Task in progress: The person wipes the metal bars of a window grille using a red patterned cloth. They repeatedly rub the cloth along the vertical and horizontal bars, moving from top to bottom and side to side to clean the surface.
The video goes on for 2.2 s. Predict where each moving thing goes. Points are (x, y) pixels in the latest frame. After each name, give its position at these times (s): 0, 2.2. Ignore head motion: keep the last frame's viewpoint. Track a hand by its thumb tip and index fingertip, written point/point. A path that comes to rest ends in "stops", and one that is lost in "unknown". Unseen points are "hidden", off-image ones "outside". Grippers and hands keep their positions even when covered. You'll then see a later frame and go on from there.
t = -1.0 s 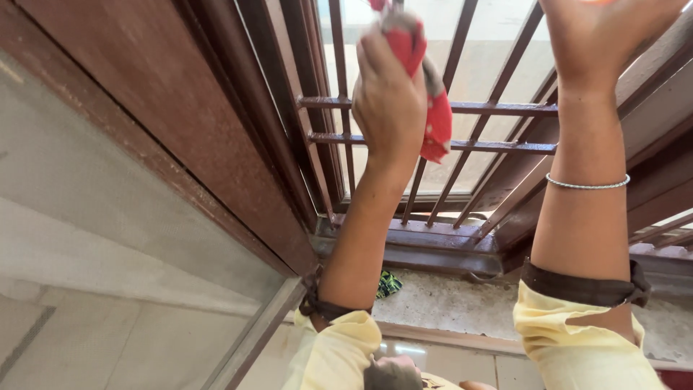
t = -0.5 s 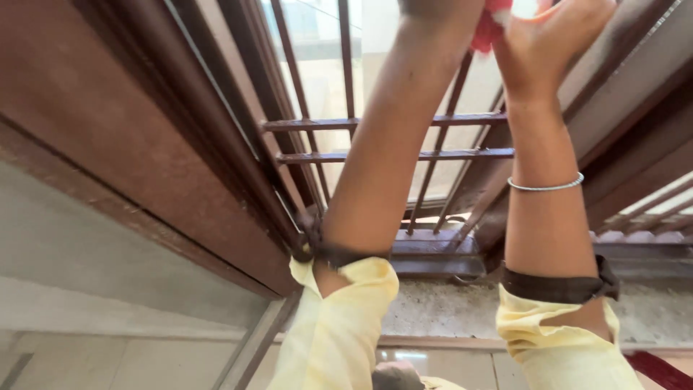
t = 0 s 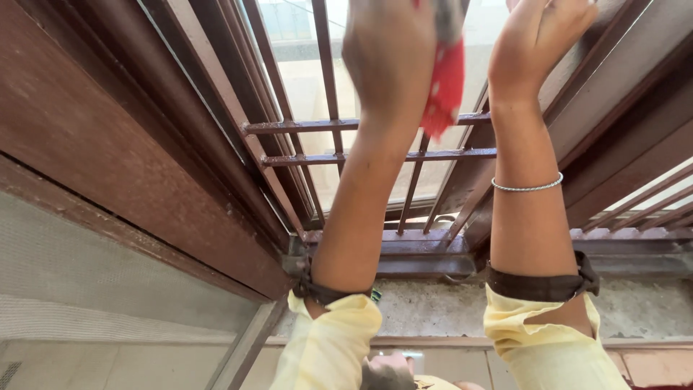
red patterned cloth: (444, 70) (540, 38)
left hand: (420, 5)/outside (507, 34)/(501, 41)
right hand: outside/(534, 10) (588, 7)/(578, 32)

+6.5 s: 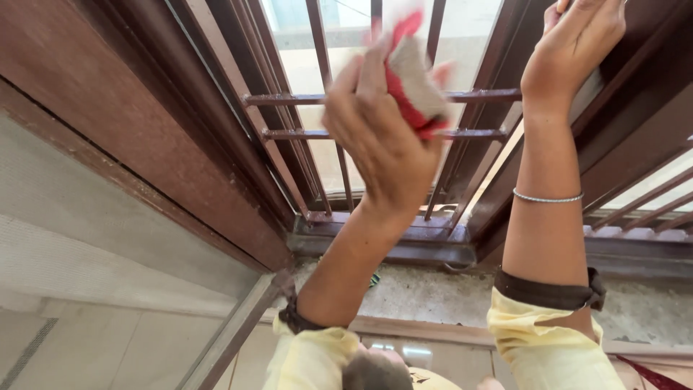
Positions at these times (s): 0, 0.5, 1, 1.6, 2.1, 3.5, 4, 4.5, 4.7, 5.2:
red patterned cloth: (414, 78) hidden hidden (452, 48) hidden (496, 88) (330, 70) (202, 56) (258, 74) (232, 87)
right hand: outside/(562, 11) outside/(563, 35) outside/(562, 32) outside outside (568, 4)/outside (466, 21)/outside (483, 22)/(496, 14) (490, 17)/(491, 17) (509, 26)/outside

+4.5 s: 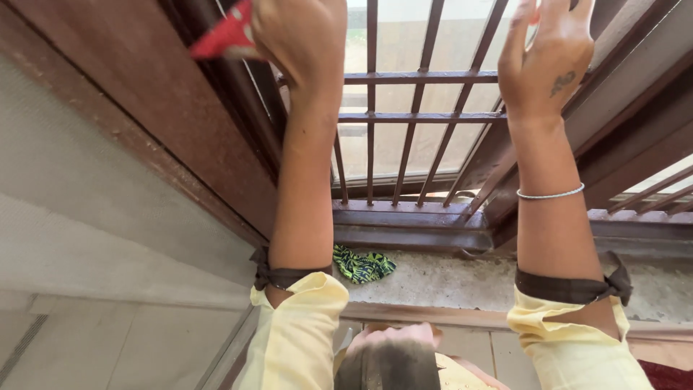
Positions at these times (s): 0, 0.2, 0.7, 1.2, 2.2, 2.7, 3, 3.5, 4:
red patterned cloth: (230, 35) (289, 55) (277, 67) (316, 38) (384, 48) (383, 38) (416, 46) (425, 71) (415, 37)
left hand: outside/(301, 1) (329, 16)/(294, 6) outside outside (411, 30)/(362, 13) outside (444, 14)/outside (469, 66)/(445, 53) outside
right hand: (528, 5)/outside outside/(533, 0) (553, 9)/outside outside (515, 17)/outside (526, 7)/outside (538, 22)/outside (547, 17)/(557, 1) (546, 16)/(533, 5)

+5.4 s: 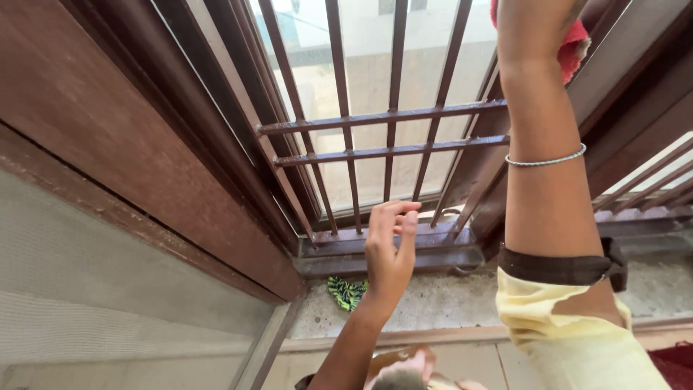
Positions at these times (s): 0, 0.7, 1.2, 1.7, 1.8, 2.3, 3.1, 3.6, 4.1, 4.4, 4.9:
red patterned cloth: hidden (484, 118) (276, 146) (302, 42) (307, 21) (314, 100) (380, 23) (370, 89) (402, 80) (425, 75) (433, 185)
left hand: (409, 214)/(412, 206) (413, 217)/(414, 208) (284, 163)/(255, 146) outside (297, 15)/(268, 14) (302, 105)/(284, 94) outside (396, 102)/(350, 58) outside (432, 88)/(408, 63) (450, 187)/(406, 136)

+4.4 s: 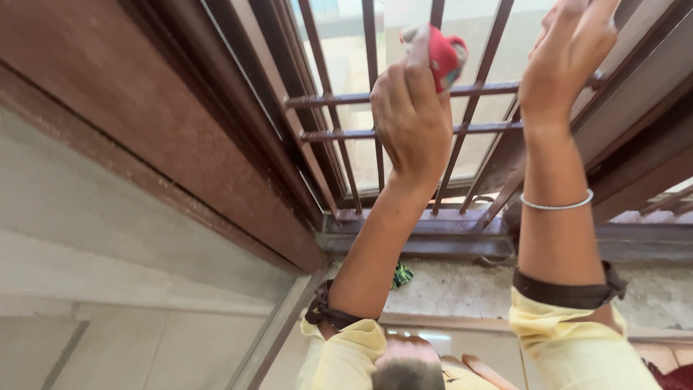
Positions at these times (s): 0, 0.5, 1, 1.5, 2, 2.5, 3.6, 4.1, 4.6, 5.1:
red patterned cloth: (439, 56) (439, 171) (451, 92) (465, 1) (453, 58) outside outside (523, 54) (539, 102) (490, 152)
left hand: (446, 70)/(420, 44) (453, 174)/(413, 120) (369, 160)/(358, 148) (365, 165)/(359, 158) unknown
right hand: outside (495, 152)/(471, 130) outside (461, 19)/outside (464, 87)/(466, 41) (588, 69)/(616, 31) outside (529, 63)/(557, 36) (551, 95)/(559, 86) (529, 128)/(532, 93)

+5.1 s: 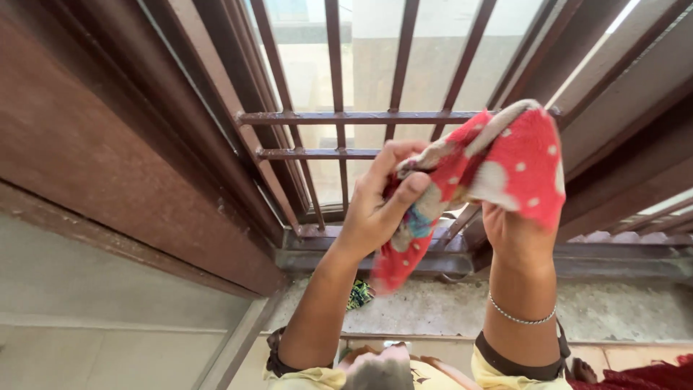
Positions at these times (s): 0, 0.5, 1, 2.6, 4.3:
red patterned cloth: (476, 179) (193, 75) hidden hidden hidden
left hand: (416, 182)/(423, 158) (189, 40)/(99, 30) unknown
right hand: (519, 158)/(521, 119) (476, 68)/outside (488, 53)/(529, 8) (465, 58)/outside (446, 51)/outside

